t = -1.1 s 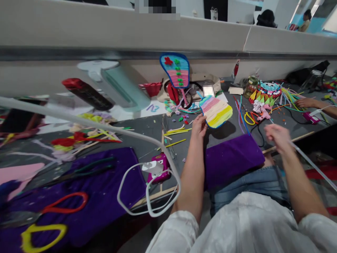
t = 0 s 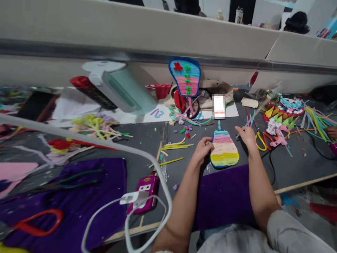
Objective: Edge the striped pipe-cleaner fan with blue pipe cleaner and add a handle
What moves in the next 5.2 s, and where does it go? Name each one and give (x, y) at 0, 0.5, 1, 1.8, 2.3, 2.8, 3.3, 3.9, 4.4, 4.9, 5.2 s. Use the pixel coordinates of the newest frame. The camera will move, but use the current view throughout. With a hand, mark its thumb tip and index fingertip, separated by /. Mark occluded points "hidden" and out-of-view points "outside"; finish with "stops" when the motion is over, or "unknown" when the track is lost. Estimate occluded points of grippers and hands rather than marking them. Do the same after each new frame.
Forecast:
striped pipe-cleaner fan with yellow end: (224, 149) (224, 146) (227, 147) (223, 151) (221, 143) (214, 136) (220, 145) (226, 154) (227, 159) stops
translucent hot glue stick: (251, 121) (240, 115) (236, 127) stops
left hand: (214, 148)/(213, 140) (215, 148)/(215, 141) (217, 142)/(215, 140) (215, 139)/(215, 137) (210, 135)/(208, 134) (201, 132)/(200, 130) (208, 136)/(205, 134) (219, 142)/(217, 138) (222, 139)/(220, 139) (215, 133)/(218, 141) (210, 131)/(214, 140)
right hand: (236, 127)/(238, 134) (234, 132)/(238, 134) (228, 132)/(229, 135) (225, 138)/(226, 138) (243, 126)/(242, 130) (231, 137)/(232, 140) (260, 125)/(261, 119) (243, 129)/(241, 130) (242, 130)/(241, 125) (265, 126)/(263, 126) (256, 132)/(255, 132)

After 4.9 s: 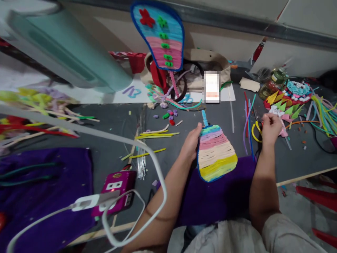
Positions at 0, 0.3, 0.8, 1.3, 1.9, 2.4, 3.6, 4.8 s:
striped pipe-cleaner fan with yellow end: (216, 153) (216, 152) (216, 152) (216, 153) (221, 152) (218, 153) (215, 153) (217, 123)
dark blue pipe cleaner: (250, 128) (250, 128) (249, 114) (258, 114) (263, 113) (251, 114) (245, 114) (239, 101)
left hand: (204, 122)/(208, 130) (198, 119)/(203, 129) (198, 119)/(204, 129) (208, 127)/(206, 129) (207, 127)/(206, 130) (209, 129)/(209, 129) (209, 132)/(209, 132) (198, 120)/(196, 122)
right hand: (266, 116)/(264, 116) (255, 121)/(253, 122) (251, 125)/(251, 127) (260, 122)/(259, 119) (262, 112)/(260, 114) (242, 114)/(243, 119) (221, 120)/(223, 123) (234, 101)/(236, 106)

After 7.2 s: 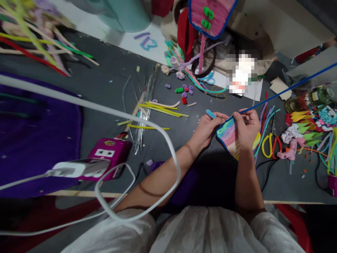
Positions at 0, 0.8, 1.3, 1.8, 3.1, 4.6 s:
striped pipe-cleaner fan with yellow end: (232, 137) (231, 138) (230, 138) (230, 138) (224, 139) (216, 149)
dark blue pipe cleaner: (282, 92) (282, 101) (282, 105) (272, 103) (275, 120) (274, 120)
left hand: (226, 122)/(228, 120) (227, 124)/(227, 120) (226, 123)/(226, 120) (225, 124)/(226, 120) (220, 118)/(218, 112) (228, 122)/(223, 117)
right hand: (235, 112)/(239, 115) (233, 112)/(236, 116) (232, 112)/(236, 116) (235, 112)/(234, 116) (230, 116)/(230, 118) (231, 119)/(233, 121)

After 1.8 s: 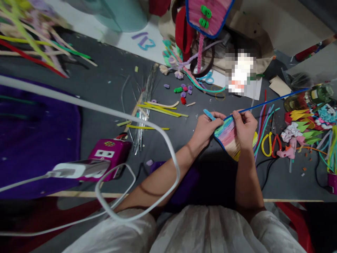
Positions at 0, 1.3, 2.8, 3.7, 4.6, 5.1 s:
striped pipe-cleaner fan with yellow end: (230, 137) (224, 138) (215, 148) (214, 147) (219, 152) (219, 152)
dark blue pipe cleaner: (271, 101) (274, 119) (273, 119) (276, 136) (270, 120) (246, 113)
left hand: (224, 123)/(225, 120) (220, 117)/(218, 111) (227, 121)/(222, 116) (224, 125)/(223, 119) (229, 122)/(222, 122) (228, 122)/(221, 123)
right hand: (234, 111)/(234, 115) (229, 115)/(230, 117) (230, 118)/(232, 120) (237, 121)/(239, 125) (237, 118)/(236, 122) (285, 139)/(282, 143)

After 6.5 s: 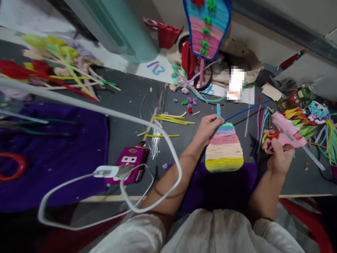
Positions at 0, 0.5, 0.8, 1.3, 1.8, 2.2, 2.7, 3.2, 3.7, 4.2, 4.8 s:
pink hot glue gun: (287, 131) (250, 141) (246, 140) (245, 140) (245, 140) (245, 139) (246, 140) (247, 139) (249, 139) (250, 139) (251, 139)
right hand: (272, 139)/(270, 137) (241, 146)/(242, 142) (240, 146)/(240, 144) (239, 145)/(239, 143) (239, 146)/(239, 143) (240, 145)/(239, 143) (240, 145)/(240, 144) (241, 145)/(241, 142) (242, 145)/(243, 142) (244, 145)/(243, 144) (246, 146)/(245, 146)

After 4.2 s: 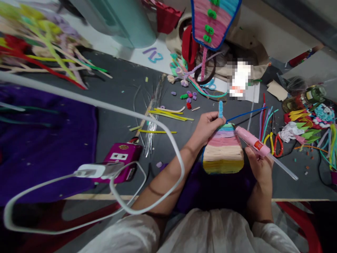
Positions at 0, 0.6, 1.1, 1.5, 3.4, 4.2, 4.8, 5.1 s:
dark blue pipe cleaner: (246, 113) (246, 113) (246, 113) (246, 113) (253, 116) (276, 128) (272, 132) (271, 132)
pink hot glue gun: (254, 142) (255, 142) (256, 143) (257, 143) (293, 143) (286, 148) stops
right hand: (246, 148)/(245, 146) (248, 149)/(247, 148) (249, 150)/(249, 152) (250, 150)/(249, 151) (278, 138)/(279, 133) (249, 120)/(249, 124) (241, 122)/(243, 126) (240, 122)/(242, 127)

